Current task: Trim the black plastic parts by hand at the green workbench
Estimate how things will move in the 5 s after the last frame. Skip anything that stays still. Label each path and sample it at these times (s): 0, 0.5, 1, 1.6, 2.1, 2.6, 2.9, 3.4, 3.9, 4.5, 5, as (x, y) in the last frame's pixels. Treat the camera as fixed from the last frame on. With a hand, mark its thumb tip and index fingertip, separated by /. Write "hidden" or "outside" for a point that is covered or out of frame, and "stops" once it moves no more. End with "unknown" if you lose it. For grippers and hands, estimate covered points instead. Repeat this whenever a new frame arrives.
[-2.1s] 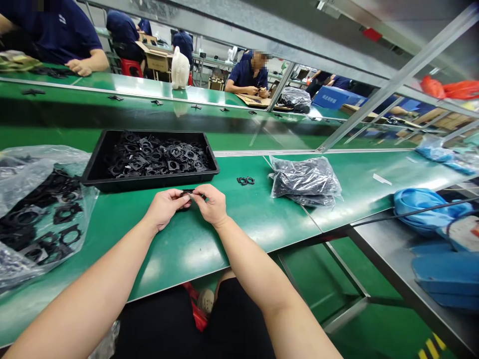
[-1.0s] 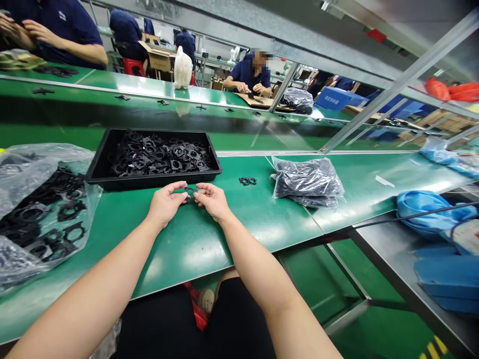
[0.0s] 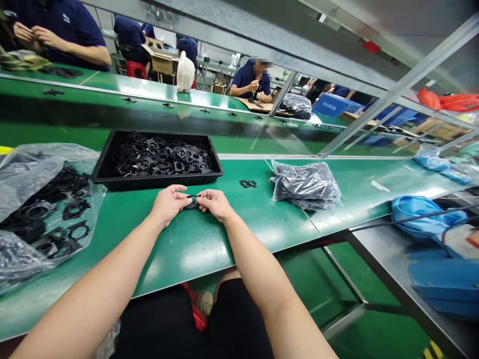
small black plastic ring: hidden hidden hidden (239, 188) (239, 197) (219, 203) (195, 200) (184, 194) (187, 193) stops
black plastic ring bracket: hidden hidden hidden hidden hidden (170, 202) (181, 200) (178, 195) (182, 194) (185, 198) (186, 196)
left hand: (195, 201)/(188, 190) (181, 188)/(177, 183) (183, 193)/(181, 188) (139, 208)/(141, 199) (94, 209)/(84, 201) (180, 200)/(177, 196) (192, 206)/(187, 192) (186, 199)/(181, 185) (184, 198)/(182, 186) (186, 201)/(187, 191) (185, 200)/(187, 190)
right hand: (195, 200)/(198, 199) (218, 163)/(218, 162) (241, 184)/(239, 185) (240, 189)/(239, 185) (242, 194)/(240, 194) (221, 202)/(219, 198) (198, 199)/(196, 195) (184, 192)/(186, 189) (189, 194)/(189, 190) stops

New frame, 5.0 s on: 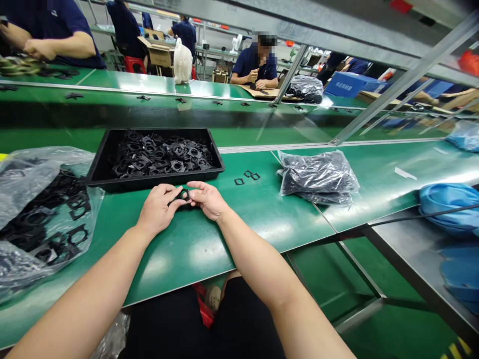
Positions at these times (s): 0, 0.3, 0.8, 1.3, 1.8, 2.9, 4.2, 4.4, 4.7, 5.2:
left hand: (183, 200)/(184, 189) (182, 200)/(182, 189) (179, 193)/(179, 194) (179, 195)/(180, 196) (179, 194)/(179, 198) (177, 192)/(181, 193) (182, 196)/(185, 192) (181, 194)/(185, 195) (181, 194)/(186, 197) (182, 195)/(187, 199)
right hand: (188, 194)/(187, 186) (187, 194)/(184, 187) (185, 198)/(185, 189) (183, 200)/(184, 193) (182, 201)/(184, 194) (185, 195)/(187, 187) (189, 188)/(188, 189) (185, 193)/(187, 188) (187, 192)/(185, 192) (187, 193)/(187, 197)

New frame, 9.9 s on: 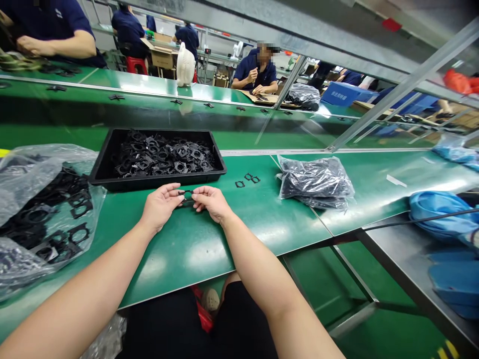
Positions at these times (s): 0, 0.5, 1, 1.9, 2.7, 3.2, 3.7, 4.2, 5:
small black plastic ring: (240, 184) (240, 184) (237, 186) (232, 187) (232, 190) (235, 189) (224, 189) (189, 193) (189, 197)
black plastic ring bracket: hidden hidden hidden hidden hidden (119, 196) (180, 198) stops
left hand: (186, 197)/(180, 185) (183, 196)/(177, 187) (175, 190)/(173, 186) (135, 212)/(132, 204) (88, 212)/(89, 208) (120, 195)/(126, 186) (190, 203)/(188, 190) stops
right hand: (191, 196)/(193, 194) (186, 199)/(192, 199) (228, 180)/(233, 172) (235, 188)/(233, 184) (235, 189)/(232, 184) (239, 188)/(232, 185) (225, 188)/(222, 188) (189, 192)/(191, 189) (190, 197)/(193, 194)

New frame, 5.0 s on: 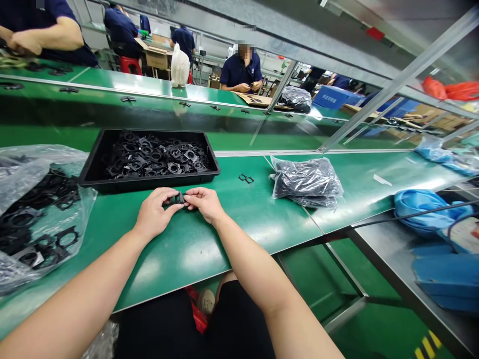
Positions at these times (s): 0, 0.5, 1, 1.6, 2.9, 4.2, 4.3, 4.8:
black plastic ring bracket: (175, 199) (177, 199) (179, 202) (180, 200) (178, 201) (180, 201) (180, 202) (185, 206)
left hand: (182, 203)/(179, 192) (183, 204)/(178, 192) (184, 206)/(181, 193) (185, 206)/(181, 193) (177, 197)/(176, 197) (179, 197)/(183, 197) (180, 198)/(184, 197) (184, 204)/(185, 201)

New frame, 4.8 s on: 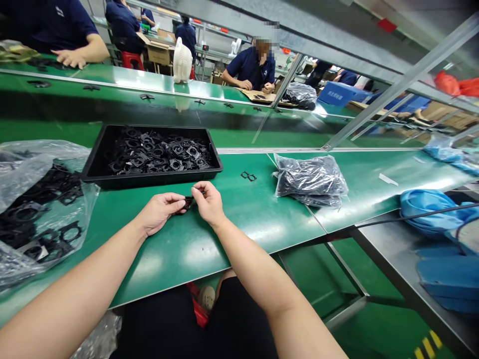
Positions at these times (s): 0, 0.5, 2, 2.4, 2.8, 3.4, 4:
right hand: (193, 189)/(193, 189) (186, 195)/(188, 197) (187, 196)/(188, 192) (186, 195)/(187, 193) (188, 194)/(188, 191) (187, 195)/(186, 197) (189, 189)/(190, 188)

